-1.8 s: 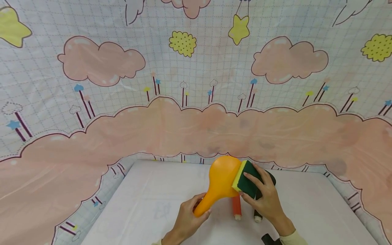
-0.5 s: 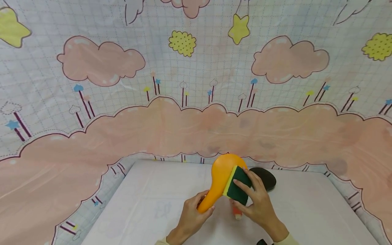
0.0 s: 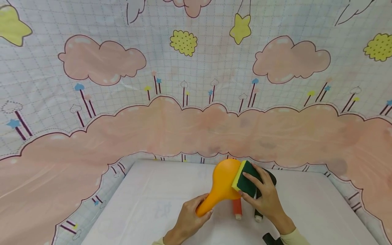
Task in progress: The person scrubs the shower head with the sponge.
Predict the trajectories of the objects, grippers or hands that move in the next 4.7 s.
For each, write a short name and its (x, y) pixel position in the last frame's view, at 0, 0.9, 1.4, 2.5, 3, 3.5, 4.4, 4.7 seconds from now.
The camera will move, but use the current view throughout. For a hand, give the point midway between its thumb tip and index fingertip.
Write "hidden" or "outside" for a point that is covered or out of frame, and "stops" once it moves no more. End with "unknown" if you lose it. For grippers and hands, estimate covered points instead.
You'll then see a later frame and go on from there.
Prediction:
orange shower head: (222, 188) (221, 188) (223, 189) (221, 196) (223, 195) (227, 194) stops
green and yellow sponge: (247, 179) (238, 184) (239, 181) (234, 181) (236, 177) (239, 174) (237, 174) (243, 173)
right hand: (238, 184) (228, 190) (229, 186) (224, 187) (226, 182) (229, 177) (228, 178) (234, 177)

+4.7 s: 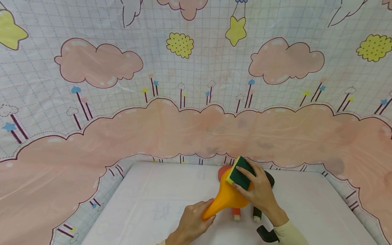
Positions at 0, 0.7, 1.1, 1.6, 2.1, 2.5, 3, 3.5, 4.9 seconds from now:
orange shower head: (226, 195) (223, 188) (220, 182) (219, 177) stops
green and yellow sponge: (241, 174) (244, 175) (238, 176) (235, 177) (241, 174) (245, 172) (242, 173) (234, 178) (232, 182)
left hand: (211, 207) (208, 202) (210, 196) (211, 192) (211, 190) (209, 190) (212, 190) stops
right hand: (232, 177) (236, 178) (229, 180) (224, 181) (232, 179) (237, 176) (233, 177) (224, 183) (221, 188)

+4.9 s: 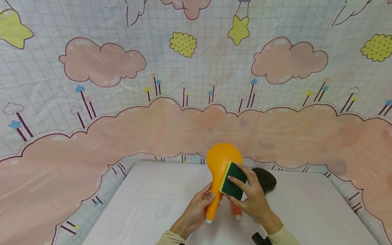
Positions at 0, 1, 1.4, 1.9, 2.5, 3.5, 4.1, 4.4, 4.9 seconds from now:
green and yellow sponge: (233, 181) (224, 198) (228, 194) (232, 184) (227, 195) (229, 190) (230, 192) (226, 196) (224, 198)
right hand: (223, 187) (214, 205) (217, 202) (222, 191) (216, 202) (218, 198) (220, 199) (216, 204) (214, 206)

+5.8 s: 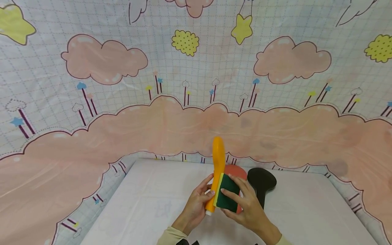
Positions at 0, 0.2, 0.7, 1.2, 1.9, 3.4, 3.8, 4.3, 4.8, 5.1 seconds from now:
orange shower head: (219, 170) (216, 170) (213, 170) (219, 171) (217, 169) (225, 177) (224, 181) (224, 178) stops
green and yellow sponge: (227, 193) (224, 196) (222, 199) (230, 191) (222, 200) (246, 175) (250, 173) (244, 180) (242, 182) (243, 179)
left hand: (211, 181) (209, 182) (208, 182) (211, 182) (210, 178) (216, 188) (213, 192) (215, 189) stops
right hand: (216, 200) (213, 203) (211, 206) (219, 198) (213, 208) (236, 182) (241, 179) (234, 186) stops

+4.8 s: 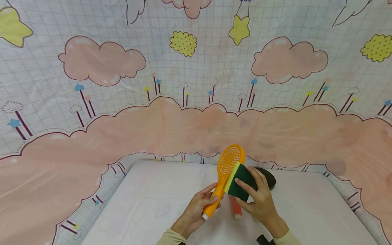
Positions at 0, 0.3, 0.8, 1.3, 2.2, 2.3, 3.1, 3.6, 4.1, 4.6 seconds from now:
green and yellow sponge: (241, 182) (242, 179) (246, 176) (251, 172) (249, 174) (247, 174) (242, 178) (244, 175) (246, 173) (240, 181)
right hand: (231, 188) (233, 186) (237, 182) (241, 177) (239, 179) (238, 179) (232, 183) (234, 179) (236, 177) (228, 186)

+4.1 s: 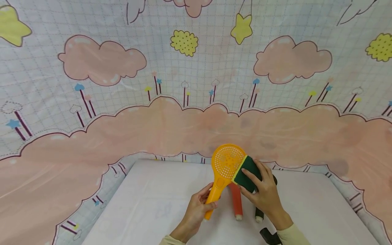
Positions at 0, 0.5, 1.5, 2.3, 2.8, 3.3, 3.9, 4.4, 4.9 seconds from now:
orange shower head: (222, 178) (223, 178) (224, 186) (225, 185) (227, 187) (226, 188) (228, 189) stops
green and yellow sponge: (247, 174) (241, 182) (250, 173) (243, 178) (248, 172) (240, 175) (242, 172) (247, 166) (236, 170)
left hand: (213, 192) (213, 193) (212, 200) (215, 199) (216, 201) (218, 200) (219, 201) (221, 202) (221, 197)
right hand: (237, 178) (229, 187) (239, 178) (232, 183) (238, 176) (230, 181) (233, 177) (237, 171) (228, 175)

